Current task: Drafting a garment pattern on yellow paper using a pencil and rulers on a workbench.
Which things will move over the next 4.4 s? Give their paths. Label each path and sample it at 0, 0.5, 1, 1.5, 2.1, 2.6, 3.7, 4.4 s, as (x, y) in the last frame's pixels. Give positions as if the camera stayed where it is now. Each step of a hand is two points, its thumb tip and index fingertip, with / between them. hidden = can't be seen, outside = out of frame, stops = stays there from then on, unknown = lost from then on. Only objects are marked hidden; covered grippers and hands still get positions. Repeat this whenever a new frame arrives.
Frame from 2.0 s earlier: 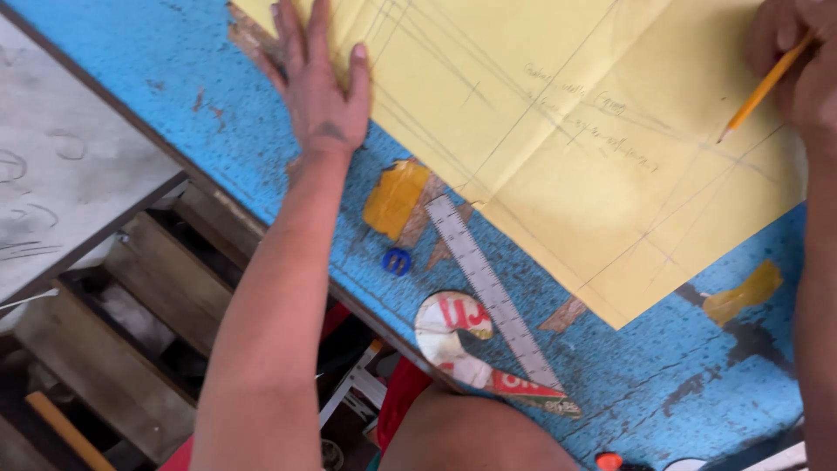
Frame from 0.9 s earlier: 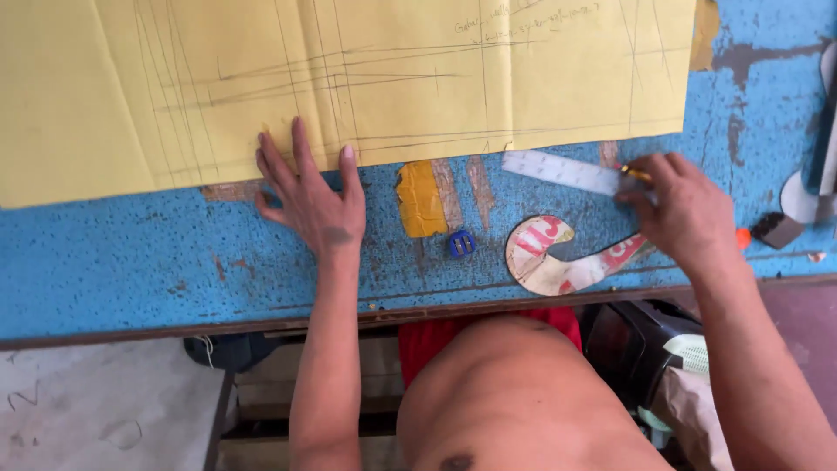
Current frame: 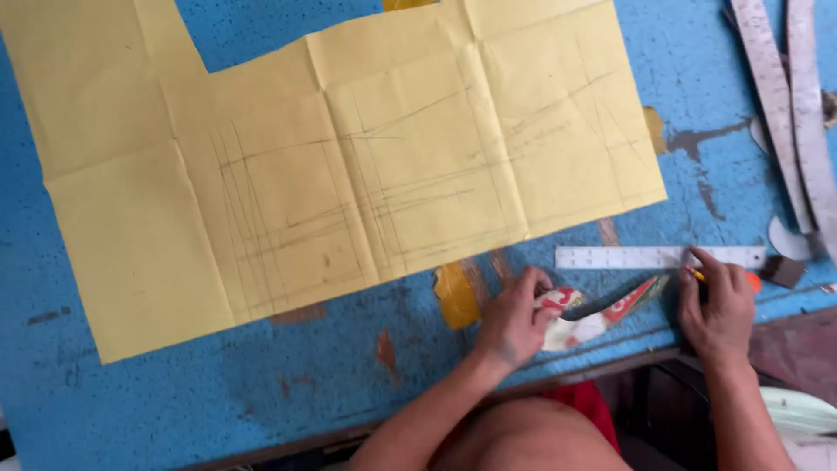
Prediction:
yellow pencil: (697, 273) (644, 236) (530, 218) (533, 223) (580, 224) (581, 227) (581, 223) (585, 215)
short white straight ruler: (659, 258) (649, 203) stops
printed cardboard French curve: (588, 326) (463, 116) (513, 113) (542, 106) (555, 113) (554, 113) (555, 110) (558, 103)
large yellow pattern paper: (347, 177) (347, 177) (338, 180) (345, 176) (368, 199) (364, 196) (429, 151) (429, 151)
left hand: (553, 308)/(546, 290) (440, 126)/(437, 87) (506, 131)/(536, 85) (524, 115)/(564, 70) (539, 116)/(576, 71) (539, 117)/(572, 66) (542, 115)/(575, 64) (549, 104)/(583, 57)
right hand: (687, 272)/(694, 249) (624, 239)/(641, 211) (514, 223)/(534, 189) (516, 228)/(537, 195) (560, 233)/(579, 196) (559, 236)/(581, 200) (561, 232)/(579, 198) (564, 224)/(583, 189)

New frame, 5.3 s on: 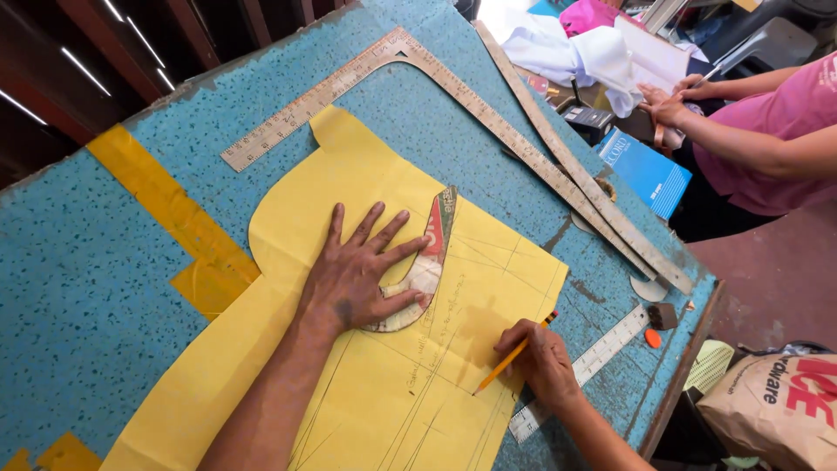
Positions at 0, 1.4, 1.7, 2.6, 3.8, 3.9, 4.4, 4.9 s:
yellow pencil: (514, 353) (511, 352) (513, 350) (513, 351) (579, 271) (663, 202) (608, 262) (499, 308)
right hand: (535, 328)/(499, 349) (531, 332)/(499, 351) (532, 332)/(499, 350) (532, 332)/(500, 354) (562, 263)/(546, 284) (620, 203)/(608, 210) (581, 255)/(567, 250) (485, 325)/(480, 294)

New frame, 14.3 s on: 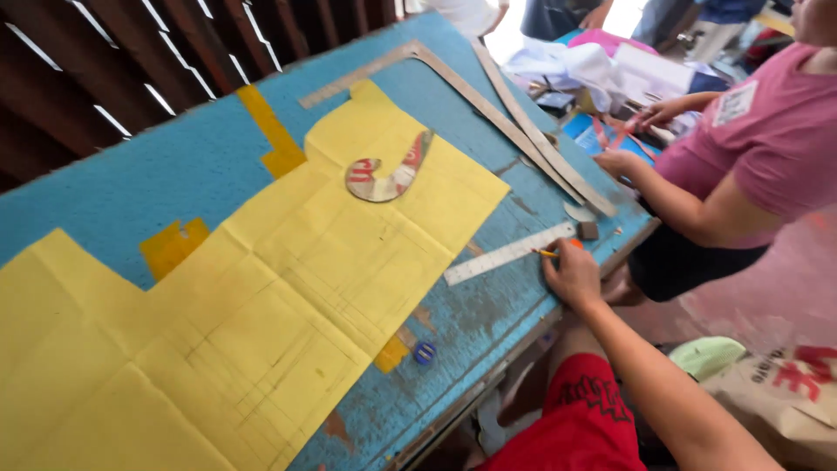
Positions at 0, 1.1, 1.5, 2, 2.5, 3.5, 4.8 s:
yellow pencil: (548, 254) (470, 245) (452, 250) (455, 255) (457, 261) (461, 269) (455, 260)
printed cardboard French curve: (402, 177) (402, 177) (406, 174) (413, 188) stops
large yellow pattern paper: (288, 285) (288, 285) (288, 285) (313, 290) (310, 273) (296, 241) (296, 241)
left hand: (308, 430)/(303, 427) (368, 274)/(358, 261) (368, 185)/(368, 172) (402, 198)/(415, 164) (403, 198)/(414, 162) (400, 206)/(412, 165) (395, 200)/(412, 165)
right hand: (546, 261)/(553, 254) (472, 249)/(470, 235) (453, 246)/(453, 237) (451, 246)/(454, 240) (453, 252)/(457, 246) (454, 260)/(459, 253) (450, 250)/(454, 244)

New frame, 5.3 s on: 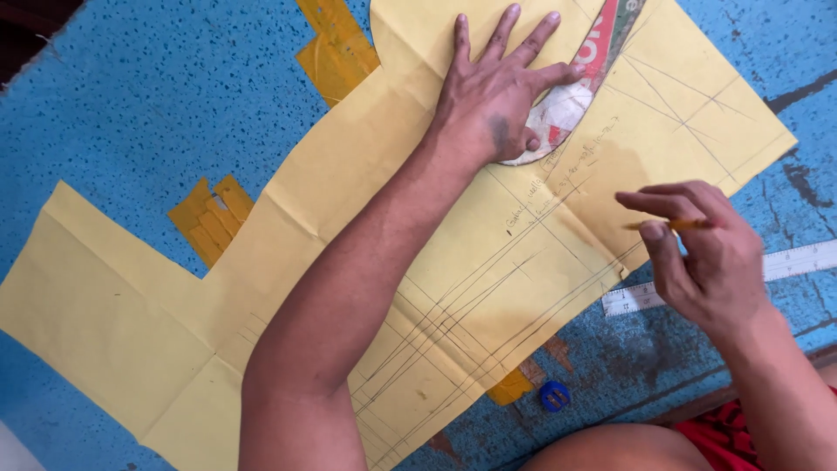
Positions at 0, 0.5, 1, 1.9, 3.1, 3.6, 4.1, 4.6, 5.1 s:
yellow pencil: (677, 225) (650, 179) (634, 177) stops
left hand: (531, 150)/(577, 69) (543, 129)/(581, 75) (522, 141)/(571, 77) stops
right hand: (645, 219)/(623, 212) (651, 165)/(609, 182) (638, 162)/(599, 179) stops

